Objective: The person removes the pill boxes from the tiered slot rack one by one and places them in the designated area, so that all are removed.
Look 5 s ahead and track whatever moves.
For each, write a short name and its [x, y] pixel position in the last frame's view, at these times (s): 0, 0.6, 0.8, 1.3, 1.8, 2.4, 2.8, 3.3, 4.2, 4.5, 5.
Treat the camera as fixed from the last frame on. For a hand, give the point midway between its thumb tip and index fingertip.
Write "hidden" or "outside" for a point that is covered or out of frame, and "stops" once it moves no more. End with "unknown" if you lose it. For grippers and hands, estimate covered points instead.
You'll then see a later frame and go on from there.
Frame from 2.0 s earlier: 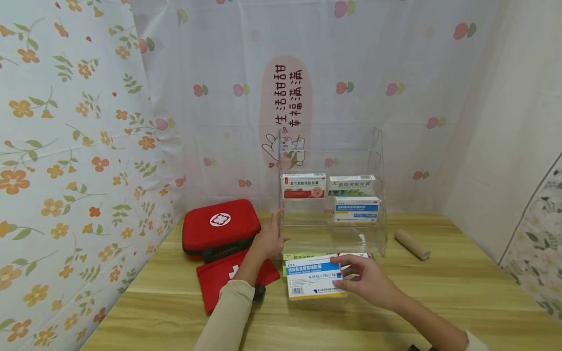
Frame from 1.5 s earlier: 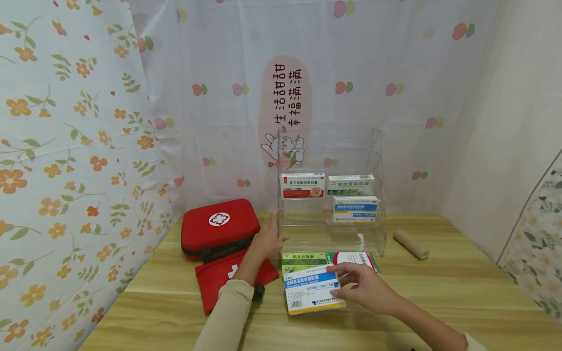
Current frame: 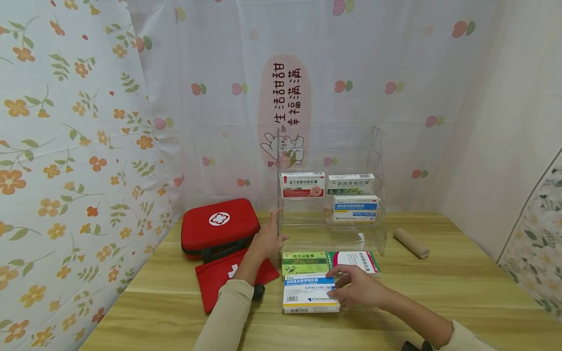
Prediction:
right hand: [329, 288] [327, 288] [327, 287] [327, 288] [332, 286] [351, 265] [362, 246] [370, 226] [365, 209] stops

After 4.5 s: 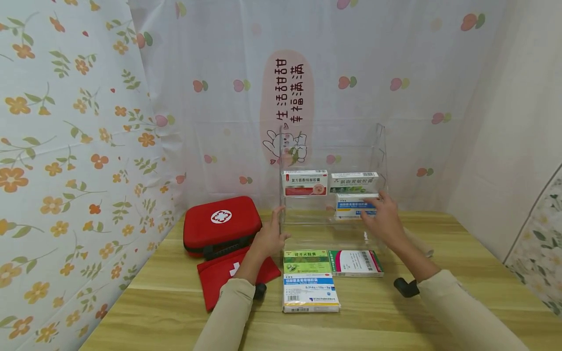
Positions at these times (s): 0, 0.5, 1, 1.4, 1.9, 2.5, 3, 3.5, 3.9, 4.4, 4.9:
white and blue pill box: [358, 207] [357, 207] [355, 207] [353, 207] [351, 208] [351, 206] [350, 203] [348, 198] [349, 200] [351, 211] [353, 221]
right hand: [367, 207] [367, 209] [369, 209] [368, 211] [365, 212] [366, 210] [366, 206] [364, 203] [366, 205] [370, 214] [373, 225]

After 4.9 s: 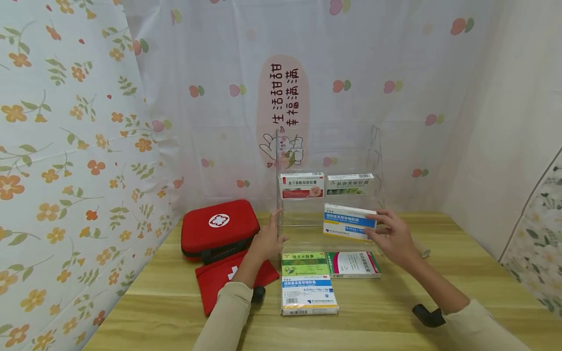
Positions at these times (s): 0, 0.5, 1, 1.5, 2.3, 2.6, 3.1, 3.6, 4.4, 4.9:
white and blue pill box: [350, 222] [346, 241] [349, 254] [351, 271] [362, 280] [366, 285] [366, 291] stops
right hand: [369, 226] [368, 242] [372, 252] [372, 265] [385, 273] [386, 275] [385, 279] [384, 285] stops

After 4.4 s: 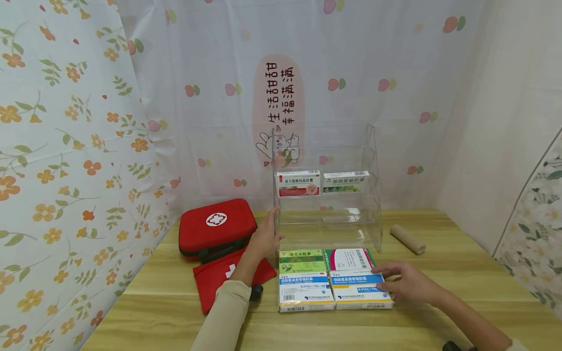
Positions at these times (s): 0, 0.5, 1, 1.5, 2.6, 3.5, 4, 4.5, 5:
right hand: [378, 281] [377, 281] [381, 270] [372, 243] [358, 201] [359, 193] [359, 188] [355, 186] [355, 183]

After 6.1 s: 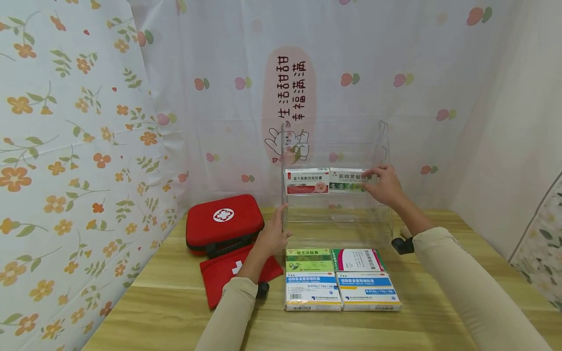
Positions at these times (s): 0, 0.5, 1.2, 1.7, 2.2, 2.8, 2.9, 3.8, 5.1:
white and green pill box: [352, 179] [352, 180] [357, 164] [357, 162] [355, 165] [362, 172] [363, 173] [372, 192] [389, 218]
right hand: [367, 181] [367, 183] [373, 168] [371, 163] [371, 167] [381, 174] [385, 175] [396, 191] [414, 214]

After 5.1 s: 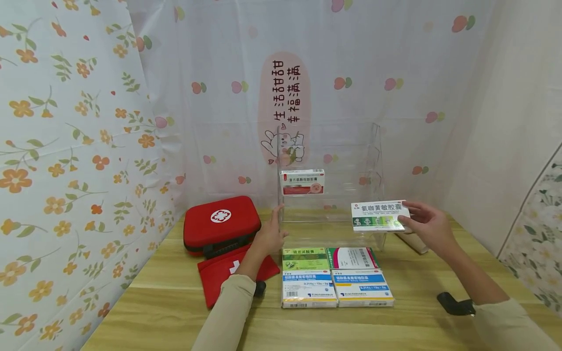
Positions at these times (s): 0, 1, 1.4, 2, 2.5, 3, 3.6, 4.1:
white and green pill box: [381, 216] [398, 243] [404, 249] [402, 254] [402, 257] stops
right hand: [405, 213] [420, 231] [424, 236] [421, 244] [420, 254] [420, 257] [424, 245] [415, 228]

